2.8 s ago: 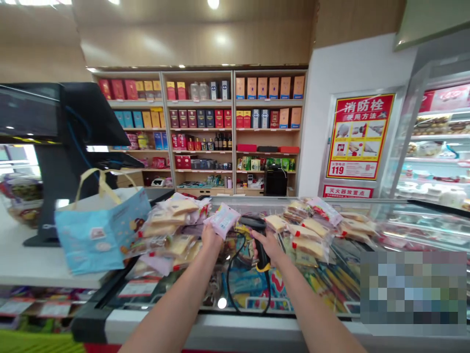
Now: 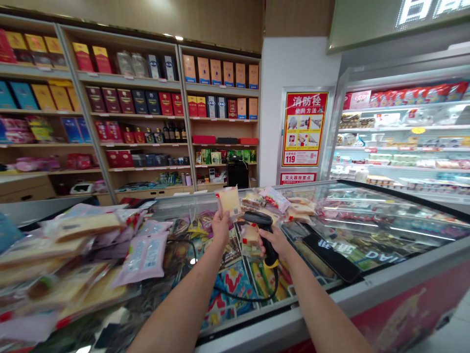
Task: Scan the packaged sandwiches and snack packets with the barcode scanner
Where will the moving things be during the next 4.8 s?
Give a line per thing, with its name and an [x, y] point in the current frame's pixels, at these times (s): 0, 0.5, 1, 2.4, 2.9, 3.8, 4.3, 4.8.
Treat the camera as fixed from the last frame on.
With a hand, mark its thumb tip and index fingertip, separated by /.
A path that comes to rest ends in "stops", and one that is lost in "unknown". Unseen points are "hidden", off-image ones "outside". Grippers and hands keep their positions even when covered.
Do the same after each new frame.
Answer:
black and yellow barcode scanner: [265, 234] [258, 235] [208, 249] [261, 229] [268, 225] [264, 232] [263, 232] [243, 235]
wrapped white bread sandwich: [229, 202] [223, 206] [152, 229] [139, 251] stops
wrapped white bread sandwich: [250, 233] [250, 233] [250, 233] [250, 233] [250, 224] [234, 209] [236, 211] [209, 213]
left hand: [229, 209]/[227, 208] [223, 213]/[222, 213] [152, 234]/[151, 231] unknown
right hand: [256, 230]/[258, 233] [251, 229]/[250, 232] [195, 246]/[201, 248] [254, 224]/[253, 224] [261, 221]/[259, 221] [256, 225]/[257, 226] [254, 227]/[257, 232] [233, 231]/[236, 232]

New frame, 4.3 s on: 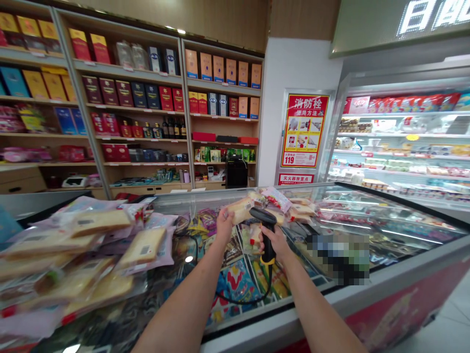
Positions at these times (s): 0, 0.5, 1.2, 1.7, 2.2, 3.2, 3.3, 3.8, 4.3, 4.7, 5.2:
black and yellow barcode scanner: [267, 231] [248, 234] [177, 255] [203, 246] [268, 232] [276, 234] [276, 234] [274, 236] [250, 235] [193, 241] [163, 251]
wrapped white bread sandwich: [241, 210] [214, 211] [95, 235] [141, 241] [137, 244] [137, 244] [137, 244] [137, 244] [137, 244] hidden hidden
wrapped white bread sandwich: [262, 248] [262, 248] [262, 248] [262, 248] [256, 234] [248, 213] [249, 214] [247, 215] [220, 216] [151, 224] [83, 245]
left hand: [234, 210]/[230, 208] [207, 212]/[205, 211] [131, 252]/[122, 233] [146, 246]/[145, 239] [242, 229]/[235, 227] [244, 218]/[239, 215] [244, 218]/[239, 214] [245, 219]/[239, 216] [221, 216]/[217, 214] [157, 226]/[153, 225] [114, 241]/[73, 231]
right hand: [259, 226]/[261, 232] [240, 230]/[241, 230] [161, 254]/[171, 253] [191, 244]/[198, 245] [260, 226]/[260, 228] [268, 228]/[269, 230] [267, 228]/[269, 231] [267, 230]/[268, 233] [242, 229]/[244, 235] [179, 238]/[188, 240] [145, 248]/[157, 249]

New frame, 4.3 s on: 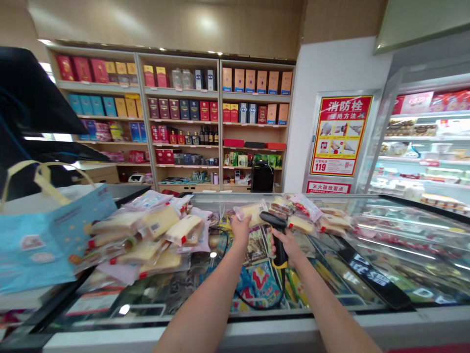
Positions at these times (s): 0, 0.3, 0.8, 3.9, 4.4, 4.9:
black and yellow barcode scanner: [278, 235] [227, 232] [205, 236] [304, 232] [300, 236] [288, 239]
wrapped white bread sandwich: [250, 214] [196, 213] [154, 222] [174, 219] stops
wrapped sandwich with green label: hidden hidden hidden [276, 215] [256, 213] [251, 214]
left hand: [250, 215]/[246, 213] [198, 216]/[196, 215] [171, 223]/[147, 212] [270, 216]/[266, 218] [253, 216]/[248, 211] [247, 217]/[243, 212]
right hand: [270, 228]/[272, 234] [217, 227]/[223, 231] [193, 231]/[200, 235] [300, 228]/[298, 229] [294, 232]/[291, 232] [281, 235]/[281, 238]

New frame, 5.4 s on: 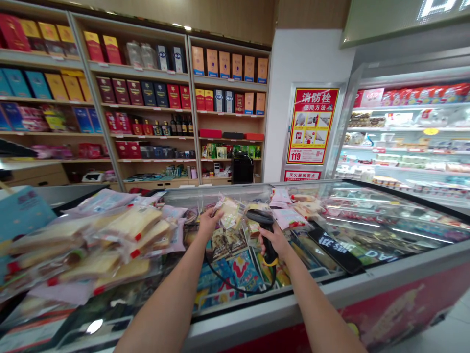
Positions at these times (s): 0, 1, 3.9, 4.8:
black and yellow barcode scanner: [266, 232] [201, 238] [261, 236] [226, 234]
wrapped sandwich with green label: [229, 212] [123, 212] stops
clear packet of layered cake: hidden [251, 215] [232, 213] [194, 219]
left hand: [225, 213]/[221, 210] [110, 215]/[91, 198] [219, 208]/[216, 214] [192, 216]/[190, 206]
right hand: [257, 228]/[260, 233] [188, 238]/[193, 236] [253, 231]/[255, 235] [217, 229]/[222, 232]

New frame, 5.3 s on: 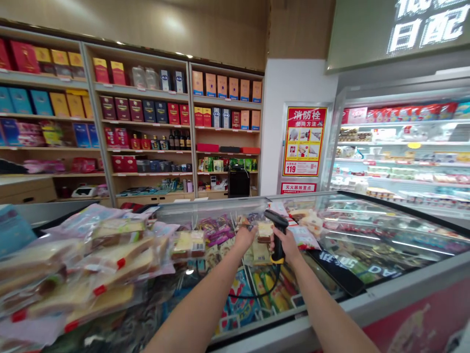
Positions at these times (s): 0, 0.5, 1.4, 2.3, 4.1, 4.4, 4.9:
black and yellow barcode scanner: [278, 233] [283, 234] [274, 242] [234, 246] [280, 233] [277, 235] [277, 237]
clear packet of layered cake: [264, 230] [263, 226] [245, 213] [198, 224] hidden hidden hidden
pink and blue snack packet: [303, 237] [303, 237] [303, 237] [303, 237] [265, 228] [250, 220] [252, 221]
left hand: [258, 229]/[254, 234] [244, 230]/[245, 231] [235, 222]/[236, 223] [187, 230]/[190, 233] [264, 223]/[263, 223] [240, 225]/[237, 226] [242, 225]/[241, 226]
right hand: [269, 228]/[273, 233] [277, 227]/[277, 230] [265, 238]/[270, 248] [224, 244]/[229, 246] [273, 227]/[272, 229] [269, 228]/[273, 235] [269, 230]/[273, 241]

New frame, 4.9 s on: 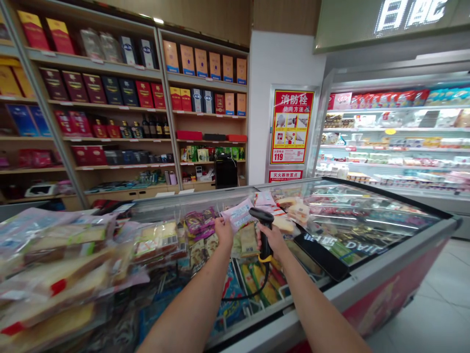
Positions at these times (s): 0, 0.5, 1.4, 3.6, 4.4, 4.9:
black and yellow barcode scanner: [264, 230] [261, 233] [210, 270] [258, 220] [256, 227] [254, 229]
pink and blue snack packet: [239, 214] [237, 222] [155, 296] [164, 251] stops
wrapped white bread sandwich: [283, 225] [283, 225] [283, 225] hidden [232, 217] [230, 220]
left hand: [227, 219]/[227, 220] [225, 224]/[222, 225] [135, 298]/[139, 267] unknown
right hand: [255, 224]/[260, 234] [253, 226]/[256, 233] [196, 274]/[205, 265] [250, 218]/[251, 220] [246, 224]/[252, 229] [243, 225]/[248, 229]

